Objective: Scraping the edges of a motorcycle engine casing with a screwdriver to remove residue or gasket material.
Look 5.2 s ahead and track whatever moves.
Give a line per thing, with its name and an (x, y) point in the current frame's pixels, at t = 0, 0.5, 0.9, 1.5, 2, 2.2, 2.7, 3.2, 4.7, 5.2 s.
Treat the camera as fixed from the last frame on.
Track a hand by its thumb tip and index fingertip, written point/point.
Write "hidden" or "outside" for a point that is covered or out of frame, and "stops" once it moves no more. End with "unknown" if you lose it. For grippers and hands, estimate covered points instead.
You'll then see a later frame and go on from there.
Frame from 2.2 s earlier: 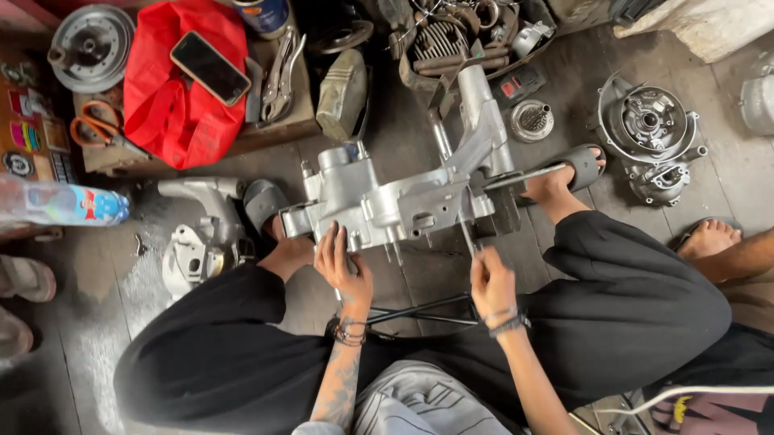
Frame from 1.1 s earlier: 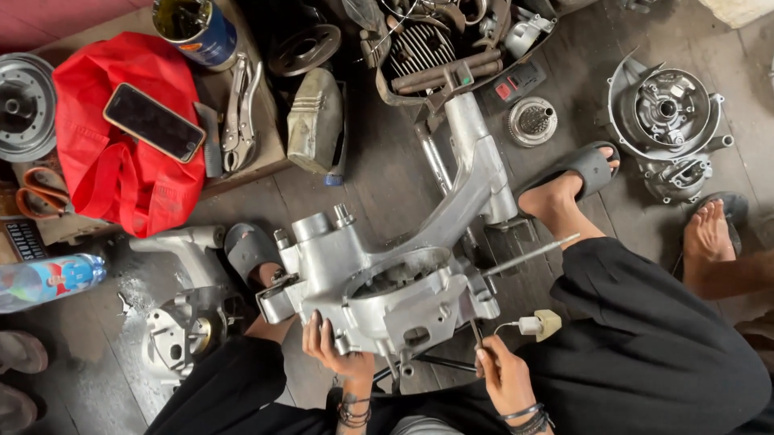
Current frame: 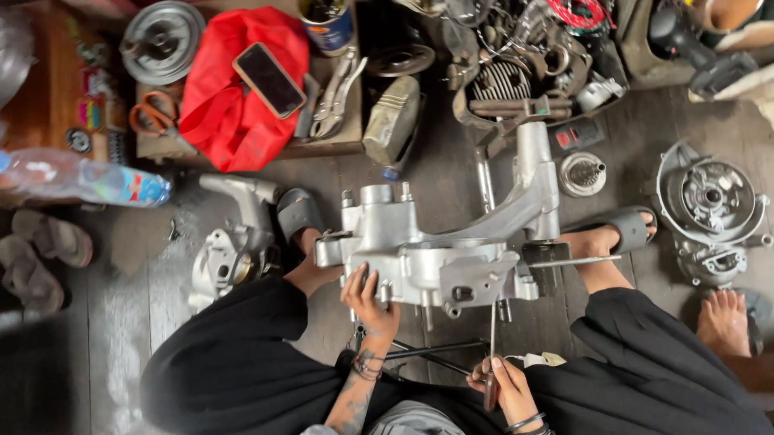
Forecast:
long screwdriver with reddish-brown handle: (492, 350) (504, 326) (517, 315) (557, 360) (527, 319) (515, 293) (533, 273) (530, 306) (537, 312) (543, 308)
left hand: (388, 289)/(373, 272) (376, 321)/(371, 296) (372, 327)/(356, 301) (373, 319)/(360, 291) (378, 311)/(365, 279) stops
right hand: (497, 356)/(482, 371) (503, 346)/(491, 340) (514, 339)/(509, 338) (535, 381)/(528, 357) (510, 331)/(504, 317) (503, 303)/(495, 294) (528, 280)/(515, 278) (521, 326)/(507, 317) (523, 326)/(529, 316) (534, 313)/(530, 303)

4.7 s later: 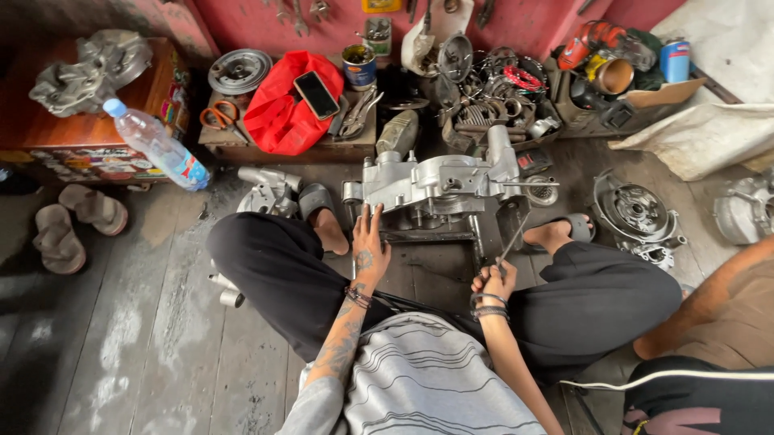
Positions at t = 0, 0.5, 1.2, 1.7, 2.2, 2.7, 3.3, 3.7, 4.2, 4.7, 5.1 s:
long screwdriver with reddish-brown handle: (504, 253) (509, 258) (484, 290) (482, 275) (484, 272) (486, 270) (486, 274) (482, 277) (486, 279) (482, 272) (486, 265)
left hand: (383, 242)/(378, 203) (382, 244)/(378, 205) (383, 245)/(374, 214) (478, 251)/(483, 256) (484, 249)/(488, 246) (484, 250)/(489, 252) (493, 250)/(488, 250) (483, 252)/(479, 249) (494, 255)/(491, 253) (488, 248)/(484, 246) (486, 239)/(485, 239)
right hand: (495, 265)/(499, 257) (503, 263)/(499, 255) (475, 309)/(474, 291) (482, 303)/(479, 287) (489, 303)/(486, 289) (493, 307)/(489, 292) (497, 306)/(491, 292) (489, 307)/(482, 293) (491, 311)/(487, 297) (487, 305)/(482, 290) (491, 292)/(488, 282)

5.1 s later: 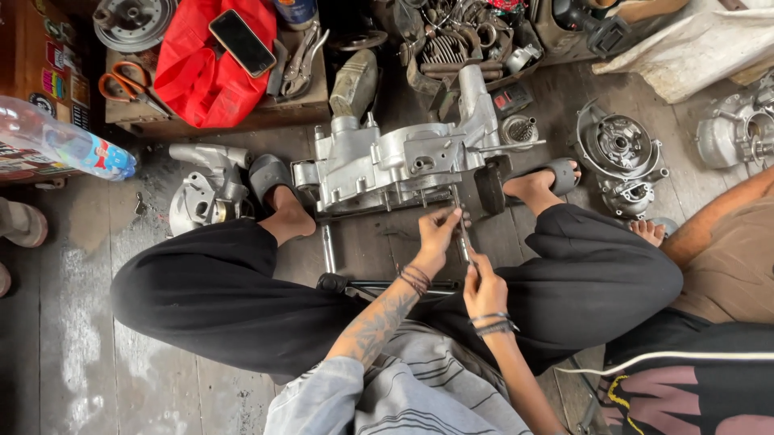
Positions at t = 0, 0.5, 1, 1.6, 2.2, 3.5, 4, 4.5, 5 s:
long screwdriver with reddish-brown handle: (466, 238) (465, 232) (468, 238) (476, 236) (468, 219) (505, 214) (506, 231) (479, 241) (481, 210)
left hand: (464, 208)/(463, 207) (460, 205)/(461, 206) (463, 213)/(464, 215) (485, 215)/(480, 214) (471, 198)/(468, 194) (425, 146)/(425, 119) (423, 153)/(421, 121) stops
right hand: (473, 268)/(469, 257) (472, 263)/(467, 247) (476, 272)/(470, 254) (480, 258)/(478, 239) (469, 232)/(470, 220) (504, 250)/(505, 232) (508, 250)/(508, 234) (482, 266)/(481, 251) (481, 227)/(480, 217)

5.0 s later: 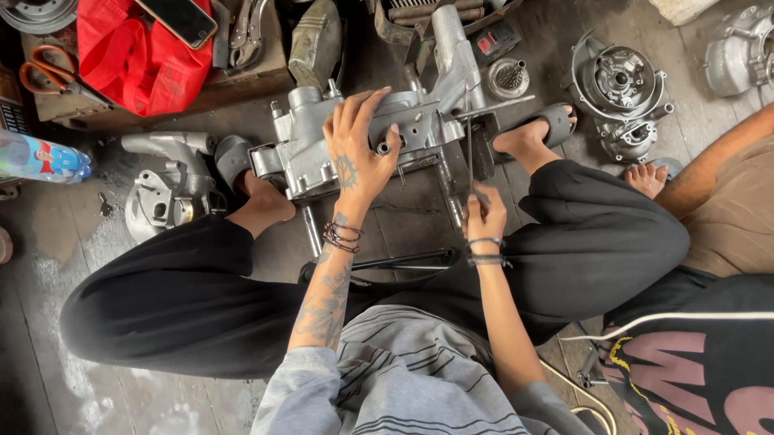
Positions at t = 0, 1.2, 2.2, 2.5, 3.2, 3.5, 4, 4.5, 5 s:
long screwdriver with reddish-brown handle: (470, 179) (460, 185) (451, 171) (454, 191) (465, 235) (466, 232) (467, 223) (462, 224) (430, 228)
right hand: (473, 197)/(471, 186) (464, 205)/(460, 192) (451, 180)/(449, 173) (457, 207)/(454, 200) (477, 261)/(469, 247) (478, 259)/(471, 246) (478, 251)/(471, 238) (476, 248)/(468, 235) (429, 243)/(423, 239)

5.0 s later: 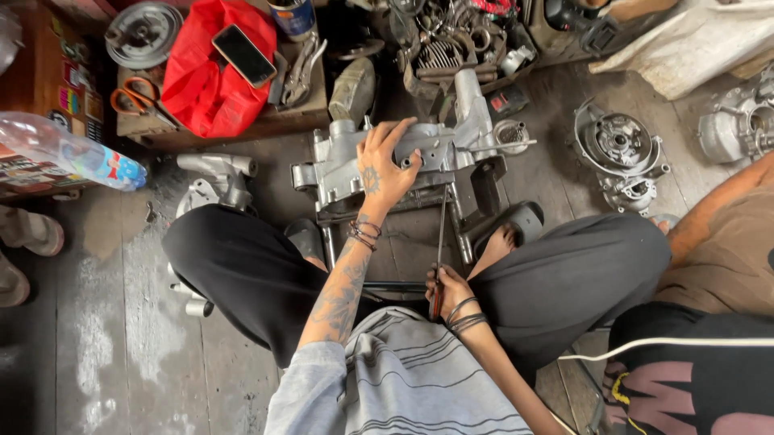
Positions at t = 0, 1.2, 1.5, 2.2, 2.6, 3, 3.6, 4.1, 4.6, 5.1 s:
long screwdriver with reddish-brown handle: (440, 254) (454, 271) (454, 265) (448, 248) (439, 251) (433, 253) (434, 255) (443, 268) (398, 256) (393, 238)
left hand: (419, 155)/(416, 122) (421, 139)/(418, 119) (421, 137)/(417, 119) (442, 154)/(433, 138) (444, 143)/(437, 144) (439, 140)/(431, 144) (449, 122)/(437, 120) (329, 213)/(299, 173) (381, 226)/(377, 238) (393, 225)/(398, 230)
right hand: (439, 268)/(434, 264) (448, 293)/(437, 295) (452, 288)/(442, 290) (442, 271)/(434, 267) (428, 268)/(422, 262) (418, 267)/(414, 258) (420, 270)/(415, 255) (443, 292)/(434, 269) (391, 263)/(393, 240) (392, 249)/(389, 233)

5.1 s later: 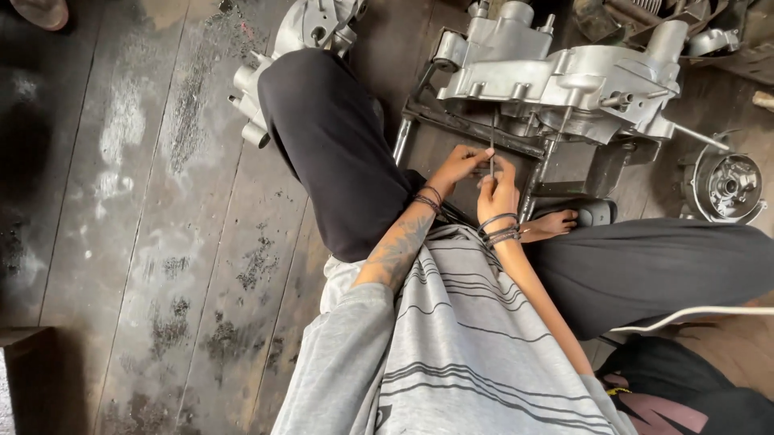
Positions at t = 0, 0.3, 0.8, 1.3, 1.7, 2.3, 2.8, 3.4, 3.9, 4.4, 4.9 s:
long screwdriver with reddish-brown handle: (492, 166) (490, 154) (498, 156) (494, 143) (501, 149) (489, 155) (497, 144) (495, 147) (486, 155) (495, 141) (490, 156)
left hand: (499, 151)/(494, 160) (498, 149)/(496, 157) (501, 147)/(487, 138) (503, 138)/(494, 135) (513, 144)/(501, 139) (494, 156)/(486, 150) (505, 137)/(496, 135) (502, 139)/(494, 132) (493, 154)/(484, 150) (504, 136)/(495, 132) (500, 157)/(489, 149)
right hand: (492, 176)/(497, 158) (489, 175)/(490, 158) (501, 177)/(499, 159) (495, 169)/(495, 158) (504, 182)/(503, 169) (494, 191)/(492, 177) (496, 171)/(497, 158) (495, 176)/(497, 161) (491, 188)/(489, 176) (493, 174)/(491, 160) (496, 189)/(495, 173)

